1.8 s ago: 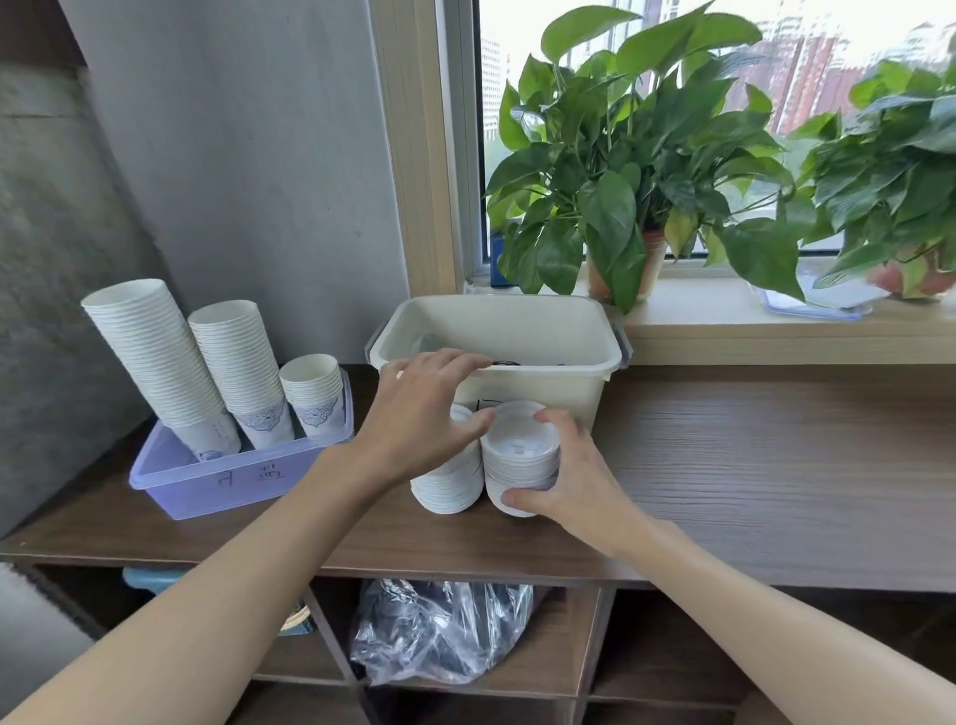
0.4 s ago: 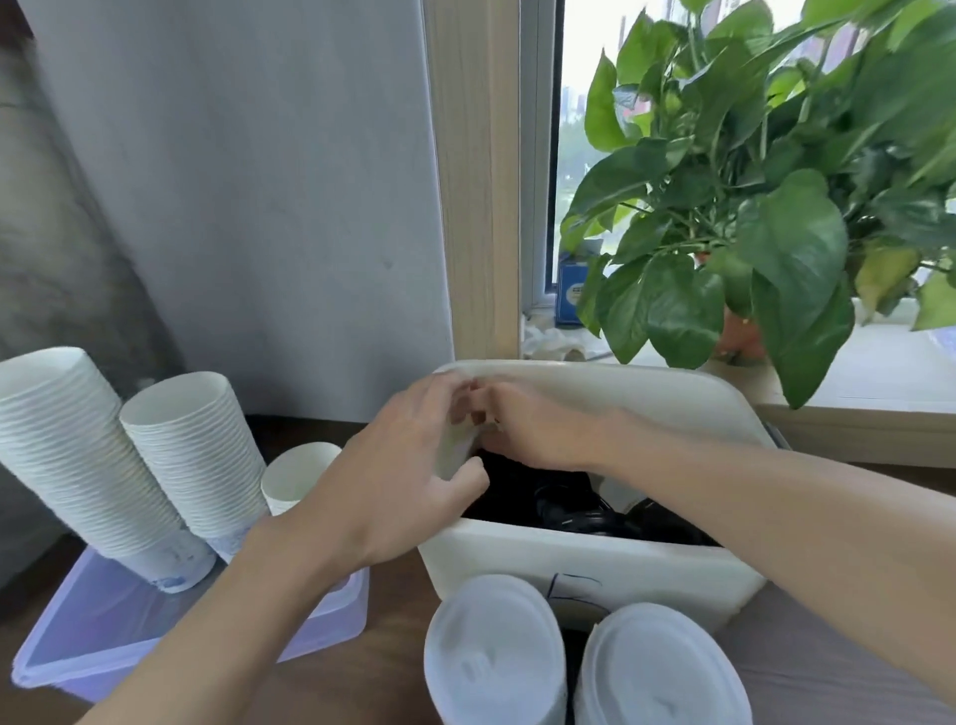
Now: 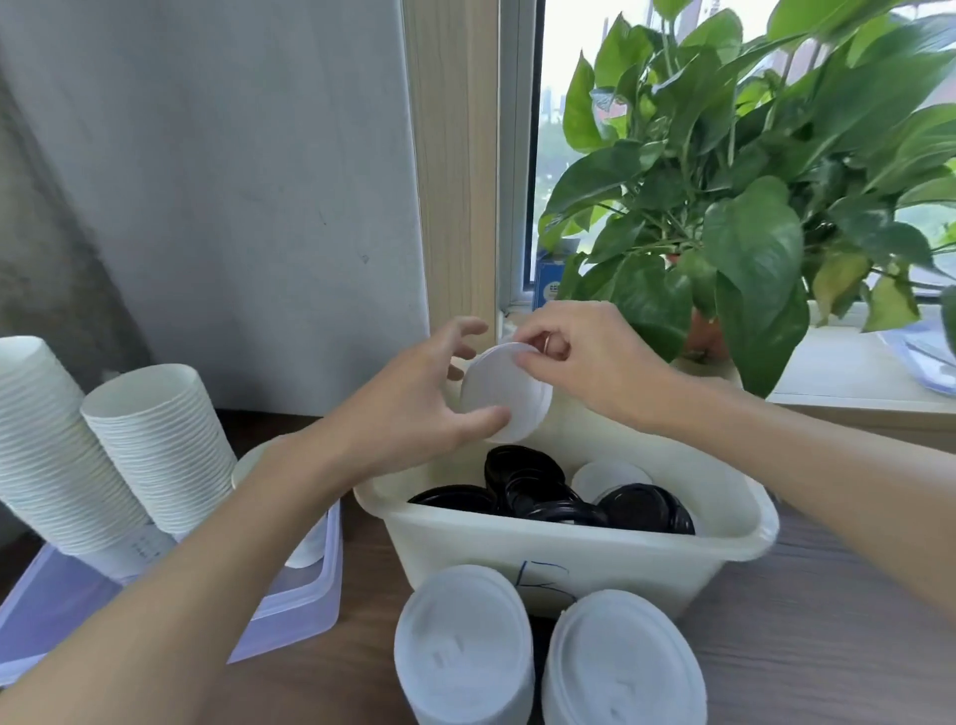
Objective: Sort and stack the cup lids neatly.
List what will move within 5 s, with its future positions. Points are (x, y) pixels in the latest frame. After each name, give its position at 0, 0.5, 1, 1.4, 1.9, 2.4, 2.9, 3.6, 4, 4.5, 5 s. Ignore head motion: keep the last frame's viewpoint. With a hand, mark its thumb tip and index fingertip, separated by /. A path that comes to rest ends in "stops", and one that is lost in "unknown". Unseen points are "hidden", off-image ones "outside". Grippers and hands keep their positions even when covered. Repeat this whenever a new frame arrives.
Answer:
white cup lid stack: (505, 393) (552, 401) (514, 402) (516, 404) (514, 402) (466, 368) (518, 366) (528, 386) (579, 391) (575, 395) (542, 383)
white cup lid: (609, 478) (609, 478) (593, 485) (577, 477) (563, 464) (564, 326) (537, 364) hidden hidden hidden hidden
left hand: (510, 416)/(497, 326) (560, 467)/(567, 342) (530, 451)/(524, 342) (534, 456)/(524, 346) (532, 452)/(520, 340) (486, 414)/(467, 316) (551, 376)/(533, 323) (528, 350)/(533, 363) (574, 359)/(564, 374) (576, 380)/(582, 377) (534, 370)/(526, 364)
right hand: (516, 352)/(516, 357) (566, 365)/(576, 372) (573, 461)/(587, 439) (580, 493)/(588, 459) (584, 475)/(586, 457) (584, 333)/(580, 314) (540, 352)/(551, 320) (542, 342)/(534, 354) (579, 349)/(600, 382) (580, 368)/(585, 381) (664, 524)/(601, 496)

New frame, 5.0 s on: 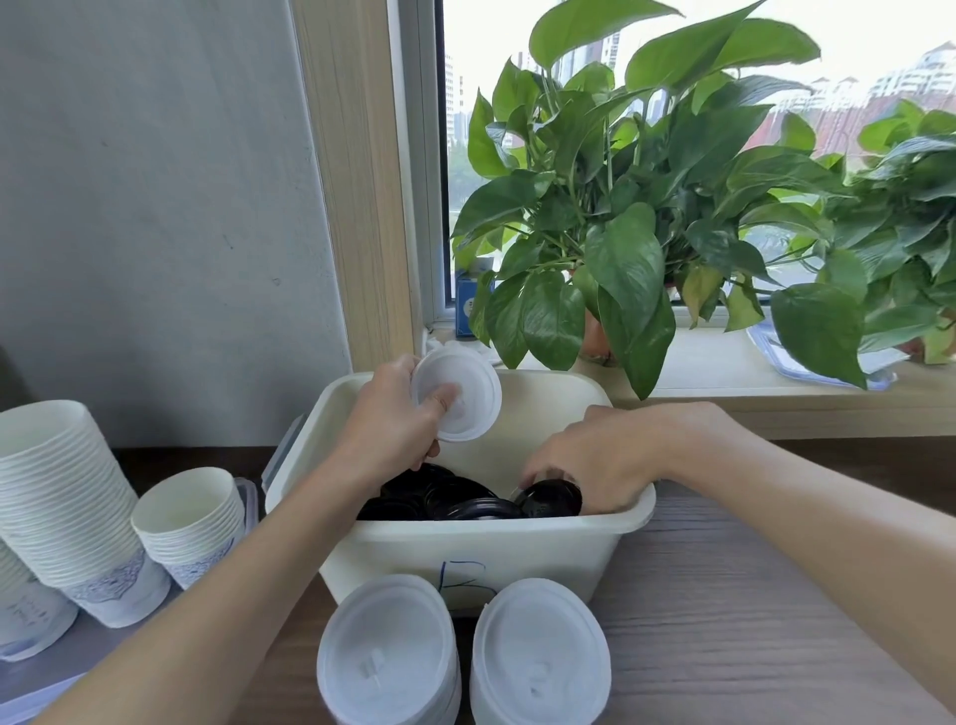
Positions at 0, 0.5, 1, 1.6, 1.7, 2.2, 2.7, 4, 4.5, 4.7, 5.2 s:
white cup lid stack: (457, 393) (452, 392) (422, 364) (430, 366) (432, 366) (434, 368) (436, 369) (435, 389) (438, 391) (434, 380) (453, 367)
bunch of white cup lids: hidden (553, 494) (553, 494) (553, 494) (553, 494) (554, 497) (542, 510) (464, 341) (458, 351) (455, 345) hidden
black cup lid: (551, 499) (531, 455) (454, 460) (478, 469) stops
black cup lid: (482, 510) (482, 510) (482, 510) (512, 499) (507, 497) (504, 498) (508, 499) (537, 509) stops
left hand: (448, 381)/(441, 376) (446, 377)/(437, 375) (413, 352)/(402, 348) (422, 353)/(409, 351) (424, 354)/(412, 353) (425, 358)/(414, 354) (427, 359)/(416, 354) (404, 319)/(459, 351) (426, 311)/(455, 340) (431, 324)/(449, 340) (417, 353)/(438, 323)
right hand: (572, 513)/(518, 495) (538, 493)/(537, 451) (483, 477)/(485, 386) (541, 509)/(526, 437) (540, 511)/(536, 443) (555, 487)/(534, 433) (560, 530)/(542, 488) (502, 356)/(492, 289) (487, 365)/(471, 320) (477, 348)/(465, 316) (504, 308)/(459, 325)

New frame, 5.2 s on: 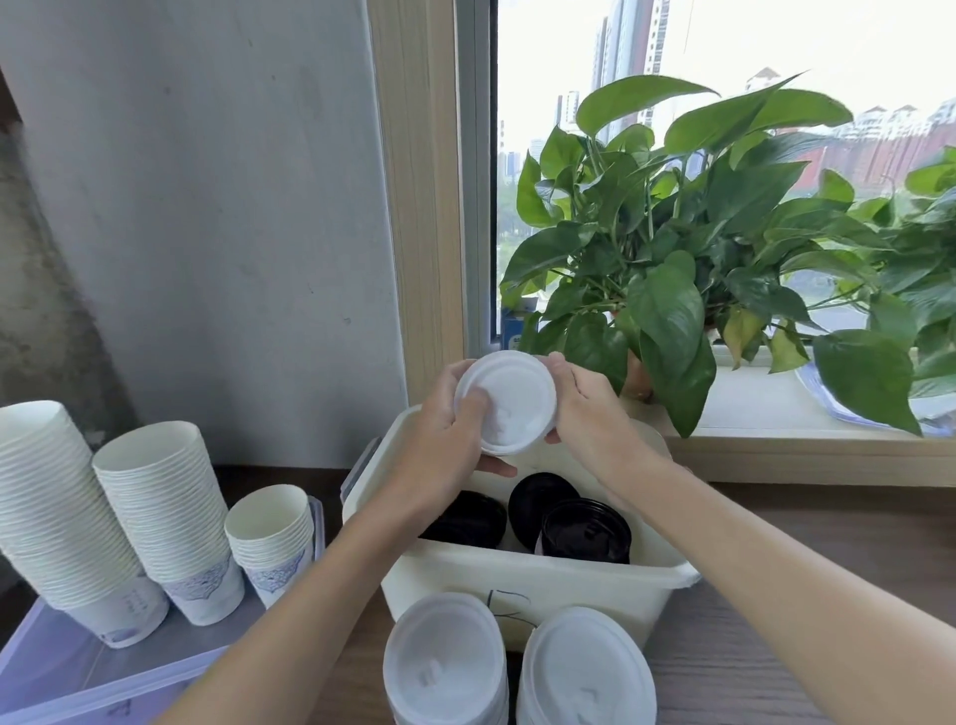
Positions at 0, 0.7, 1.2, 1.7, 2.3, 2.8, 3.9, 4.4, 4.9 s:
white cup lid stack: (505, 402) (501, 411) (500, 422) (499, 426) (513, 428) (500, 419) (465, 440) stops
nested white cup lids: hidden hidden hidden hidden hidden hidden (547, 555) (540, 546) (534, 537)
black cup lid: (586, 532) (586, 532) (586, 532) (586, 532) (586, 532) (586, 532) (586, 532) (586, 532) (606, 547)
left hand: (474, 389)/(493, 362) (502, 392)/(497, 377) (495, 396)/(503, 383) (504, 382)/(509, 390) (521, 393)/(520, 390) (497, 384)/(504, 373) (464, 408)/(461, 412) (470, 410)/(466, 413) (471, 413)/(465, 417)
right hand: (553, 350)/(511, 364) (542, 361)/(504, 382) (523, 379)/(507, 395) (524, 378)/(514, 405) (531, 375)/(516, 380) (536, 380)/(540, 399) (524, 527)/(530, 529) (535, 560)/(526, 551) (548, 576)/(539, 570)

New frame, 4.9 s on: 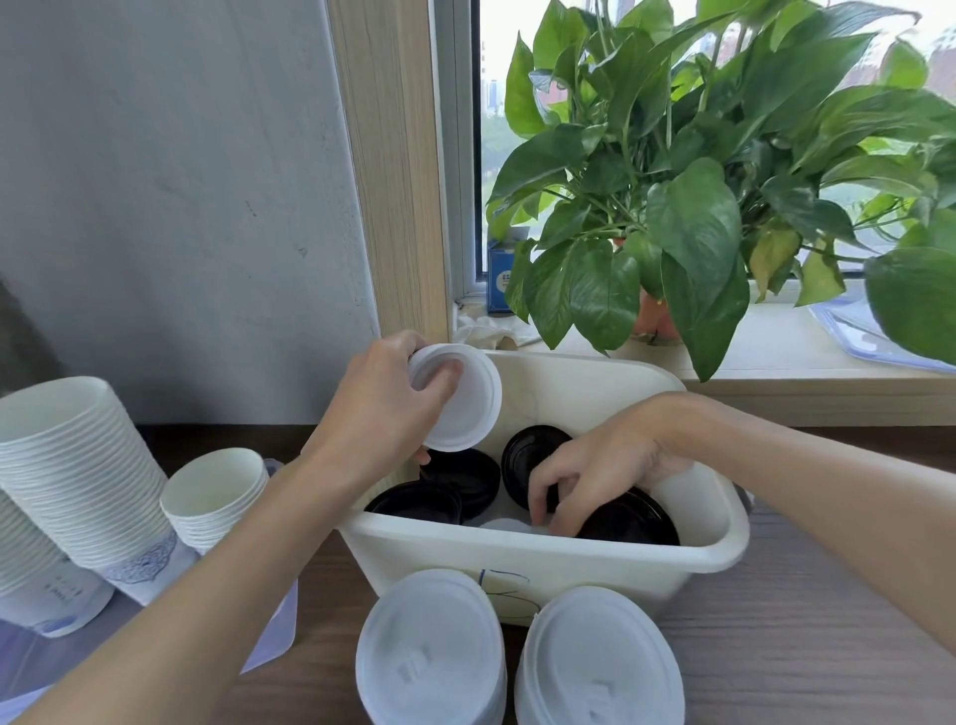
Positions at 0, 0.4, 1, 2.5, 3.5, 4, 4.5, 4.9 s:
white cup lid stack: (453, 396) (452, 395) (436, 375) (477, 348) (475, 362) (462, 381) (451, 378) (445, 384)
white cup lid: hidden hidden (503, 443) (482, 345) hidden hidden hidden hidden
nested white cup lids: (531, 500) (525, 492) (525, 519) (525, 519) (525, 519) (525, 519) (516, 472) (508, 433)
black cup lid: hidden hidden (533, 490) (533, 490) (533, 490) (533, 490) (539, 492) (533, 393)
black cup lid: (627, 520) (591, 501) (611, 524) stops
left hand: (455, 358)/(448, 364) (452, 355)/(445, 360) (431, 337)/(427, 336) (462, 338)/(458, 298) (477, 339)/(469, 312) (461, 362)/(457, 331) (446, 359)/(441, 329) (434, 364)/(431, 332)
right hand: (547, 543)/(537, 533) (533, 486)/(510, 473) (502, 424)/(496, 410) (490, 310)/(485, 306) (495, 302)/(479, 326) (507, 341)/(486, 371) (521, 481)/(524, 466) (535, 364)/(519, 364)

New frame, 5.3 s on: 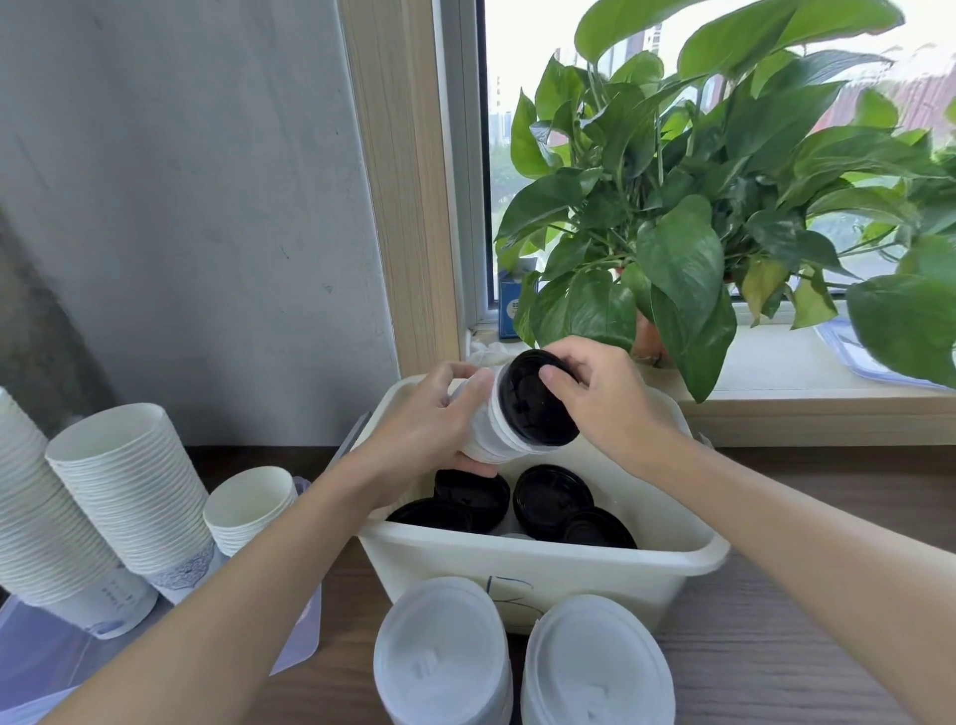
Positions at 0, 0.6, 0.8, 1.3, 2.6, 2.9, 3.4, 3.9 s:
white cup lid stack: (481, 420) (488, 421) (494, 418) (455, 362) (500, 400) (501, 404) (498, 428) (469, 415)
nested white cup lids: (506, 420) (513, 430) (513, 421) (463, 358) hidden hidden hidden hidden
black cup lid: (541, 398) (545, 395) (550, 386) (534, 430) (570, 491) stops
left hand: (492, 369)/(492, 375) (513, 409)/(493, 380) (487, 419)/(482, 379) (437, 368)/(414, 330) (498, 387)/(490, 359) (499, 384)/(492, 358) (501, 412)/(506, 388) (456, 405)/(463, 377)
right hand: (544, 370)/(529, 365) (554, 361)/(545, 363) (562, 352)/(553, 356) (542, 383)/(527, 386) (500, 390)/(505, 363) (499, 391)/(510, 371) (495, 410)/(484, 381) (504, 549)/(508, 509)

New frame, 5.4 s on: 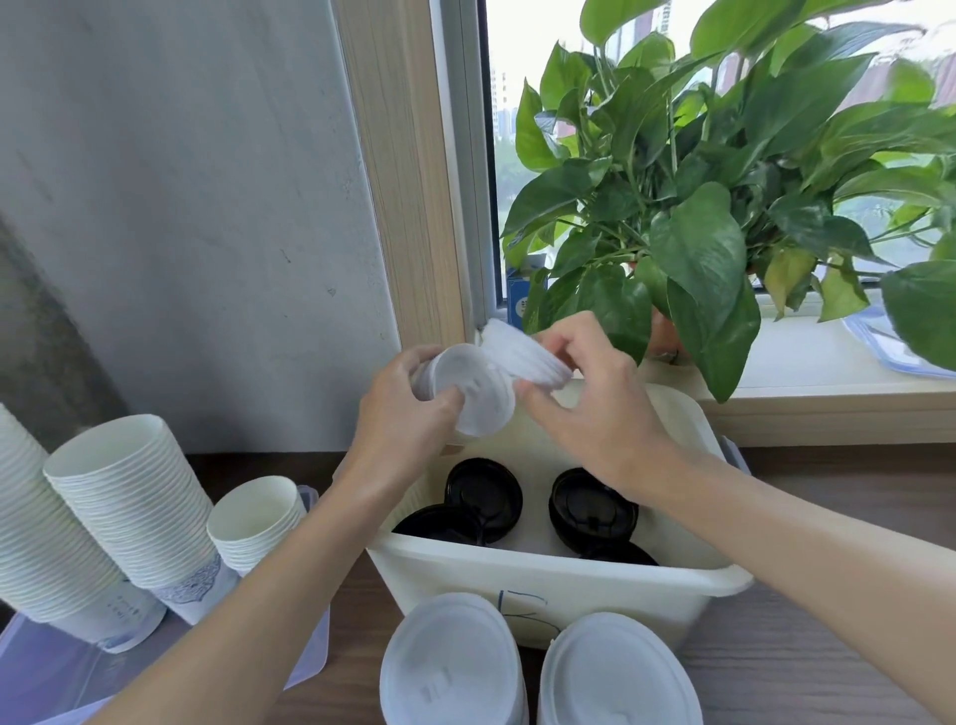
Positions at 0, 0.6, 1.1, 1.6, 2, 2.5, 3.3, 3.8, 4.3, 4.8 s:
white cup lid stack: (469, 390) (480, 385) (482, 366) (489, 381) (486, 388) (434, 375) (437, 383) (436, 384) (437, 384) (425, 380)
small stack of white cup lids: (524, 354) (492, 370) hidden hidden hidden hidden hidden hidden hidden hidden
black cup lid: (439, 525) (439, 525) (439, 525) (439, 525) (439, 525) (439, 525) (462, 517) (527, 515) (533, 536) (533, 536)
black cup lid: hidden hidden hidden hidden hidden hidden hidden (444, 536) (444, 532) (506, 467)
left hand: (452, 391)/(452, 350) (479, 376)/(465, 355) (452, 363)/(470, 347) (493, 378)/(484, 362) (490, 366)/(495, 361) (433, 359)/(435, 344) (434, 366)/(435, 346) (431, 368)/(433, 347) (430, 369)/(431, 345) (421, 364)/(418, 341)
right hand: (520, 383)/(543, 362) (517, 369)/(502, 369) (497, 323)/(477, 326) (488, 351)/(488, 336) (483, 361)/(482, 341) (490, 367)/(472, 398) (483, 484)/(463, 478) (485, 472)/(483, 463) (461, 507)/(459, 508) (529, 432)/(531, 437)

